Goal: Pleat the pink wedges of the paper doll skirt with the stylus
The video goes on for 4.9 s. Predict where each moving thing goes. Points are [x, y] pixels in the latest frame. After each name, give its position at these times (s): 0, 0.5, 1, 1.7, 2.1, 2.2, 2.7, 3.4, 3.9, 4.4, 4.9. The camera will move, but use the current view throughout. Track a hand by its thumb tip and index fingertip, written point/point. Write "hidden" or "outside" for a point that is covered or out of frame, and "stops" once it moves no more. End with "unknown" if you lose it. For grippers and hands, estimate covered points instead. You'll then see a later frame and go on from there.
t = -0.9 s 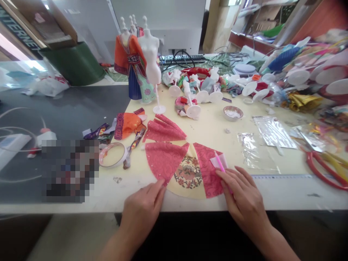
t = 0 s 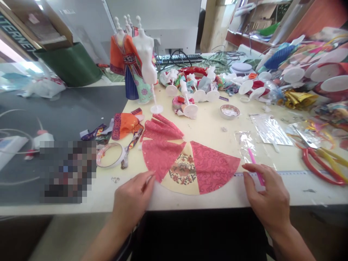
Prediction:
pink stylus pen: [255, 165] [261, 213] [249, 215] [247, 215] [251, 212] [251, 212] [251, 207] [209, 195] [201, 198] [197, 203] [197, 204]
left hand: [152, 178]/[153, 174] [193, 202]/[197, 193] [193, 202]/[198, 194] [193, 203]/[198, 195] [194, 203]/[198, 194] [193, 203]/[198, 195] [194, 204]/[199, 196] [177, 201]/[179, 190] [176, 201]/[178, 192] [175, 202]/[177, 195] [169, 197]/[172, 191]
right hand: [246, 173]/[246, 166] [260, 220]/[255, 206] [252, 218]/[244, 211] [250, 218]/[245, 216] [252, 215]/[252, 215] [252, 214]/[252, 214] [255, 208]/[253, 209] [213, 197]/[210, 197] [205, 200]/[201, 200] [203, 205]/[196, 205] [203, 206]/[196, 207]

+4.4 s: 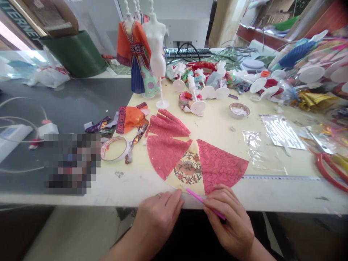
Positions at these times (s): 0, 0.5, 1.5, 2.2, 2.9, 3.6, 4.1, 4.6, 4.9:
left hand: [181, 201]/[183, 194] [175, 195]/[178, 189] [175, 194]/[178, 192] [177, 196]/[180, 192] [176, 197]/[179, 193] [180, 194]/[183, 186] [178, 192]/[185, 188] [173, 194]/[183, 187] [173, 193]/[184, 187]
right hand: [211, 206]/[204, 206] [211, 208]/[204, 208] [214, 210]/[209, 211] [215, 209]/[209, 209] [210, 211]/[205, 212] [210, 212]/[203, 213] [209, 212]/[203, 213] [212, 215]/[204, 215] [214, 215]/[205, 215]

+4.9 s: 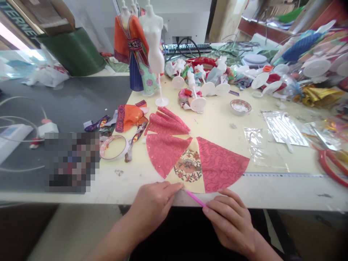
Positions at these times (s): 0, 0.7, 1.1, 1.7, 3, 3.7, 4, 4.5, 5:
pink stylus pen: [203, 205] [222, 195] [225, 191] [225, 193] [224, 204] [224, 204] [223, 204] [219, 218] [218, 218]
left hand: [173, 191]/[184, 185] [174, 195]/[181, 183] [177, 197]/[181, 186] [173, 196]/[182, 184] [177, 211]/[183, 201] [177, 212]/[185, 205] [185, 205]/[186, 213] [182, 200]/[184, 206] [185, 203]/[186, 209]
right hand: [214, 213]/[205, 213] [230, 200]/[228, 195] [232, 198]/[232, 192] [234, 201]/[234, 196] [230, 210]/[230, 209] [230, 211]/[230, 210] [232, 211]/[232, 211] [230, 221]/[226, 224] [230, 223]/[225, 226]

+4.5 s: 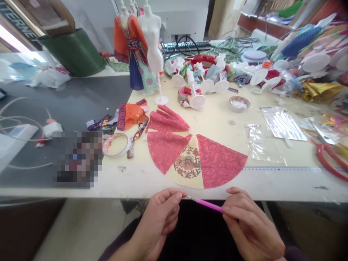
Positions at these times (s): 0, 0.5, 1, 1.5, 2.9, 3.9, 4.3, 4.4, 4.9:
pink stylus pen: [217, 208] [216, 208] [234, 198] [232, 199] [229, 198] [234, 199] [243, 196] [243, 195] [243, 193]
tiny gold embellishment: [184, 195] [188, 197] [207, 185] [206, 186] [205, 186] [206, 187] hidden hidden hidden
left hand: [182, 193]/[184, 198] [185, 196]/[186, 202] [187, 203]/[190, 204] [195, 202]/[201, 195] [198, 197]/[204, 185] [199, 198]/[204, 187] [199, 199]/[204, 185] [199, 200]/[203, 186] [200, 199]/[203, 204]
right hand: [228, 211]/[224, 213] [228, 213]/[223, 214] [244, 207]/[244, 206] [240, 204]/[238, 205] [237, 203]/[235, 205] [244, 203]/[241, 204] [248, 200]/[248, 198] [249, 199]/[249, 196] [249, 198]/[250, 194]

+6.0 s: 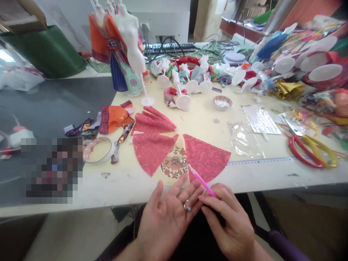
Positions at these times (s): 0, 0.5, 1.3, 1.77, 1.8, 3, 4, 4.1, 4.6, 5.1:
pink stylus pen: [206, 186] [197, 193] [200, 192] [198, 193] [198, 193] [196, 187] [194, 184] [197, 180] [221, 209] [219, 215]
tiny gold embellishment: hidden hidden hidden hidden hidden [187, 198] [183, 197] [181, 196] [180, 191] [182, 192]
left hand: [165, 181]/[189, 174] [168, 179]/[194, 175] [192, 201]/[194, 207] [192, 199]/[189, 209] [192, 198]/[188, 209] [189, 197]/[183, 209] [185, 196]/[181, 203] [184, 196]/[179, 203] [181, 192]/[179, 197] [182, 191]/[181, 197]
right hand: [209, 207]/[201, 202] [197, 204]/[191, 208] [200, 202]/[195, 207] [200, 202]/[192, 207] [200, 202]/[192, 207] [194, 199]/[189, 204] [197, 201]/[187, 199] [200, 201]/[191, 197] [234, 226]/[220, 209] [228, 222]/[215, 216]

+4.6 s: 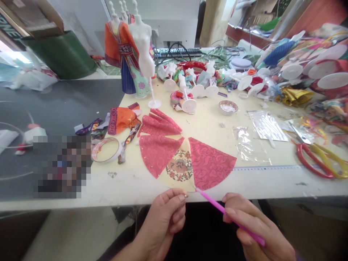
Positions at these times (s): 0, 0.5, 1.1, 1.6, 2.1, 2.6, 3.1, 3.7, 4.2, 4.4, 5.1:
pink stylus pen: [229, 215] [227, 221] [231, 220] [231, 221] [228, 220] [229, 218] [229, 221] [230, 218] [224, 203] [222, 204] [221, 200]
tiny gold embellishment: [186, 194] [188, 196] [189, 196] [189, 197] [191, 199] [192, 197] [191, 200] [194, 197] [197, 189] stops
left hand: [187, 195]/[185, 200] [188, 194]/[187, 200] [188, 195]/[188, 198] [189, 196]/[189, 199] [190, 196]/[189, 201] [191, 198]/[190, 201] [190, 197]/[189, 202] [194, 200]/[191, 205] [184, 202]/[191, 198] [183, 202]/[190, 198] [185, 198]/[191, 193]
right hand: [243, 233]/[228, 215] [237, 229]/[224, 221] [242, 229]/[228, 221] [241, 232]/[229, 223] [238, 228]/[226, 222] [239, 228]/[227, 221] [240, 230]/[228, 223] [241, 225]/[230, 218] [230, 209]/[224, 201] [227, 209]/[223, 203] [226, 206]/[221, 201]

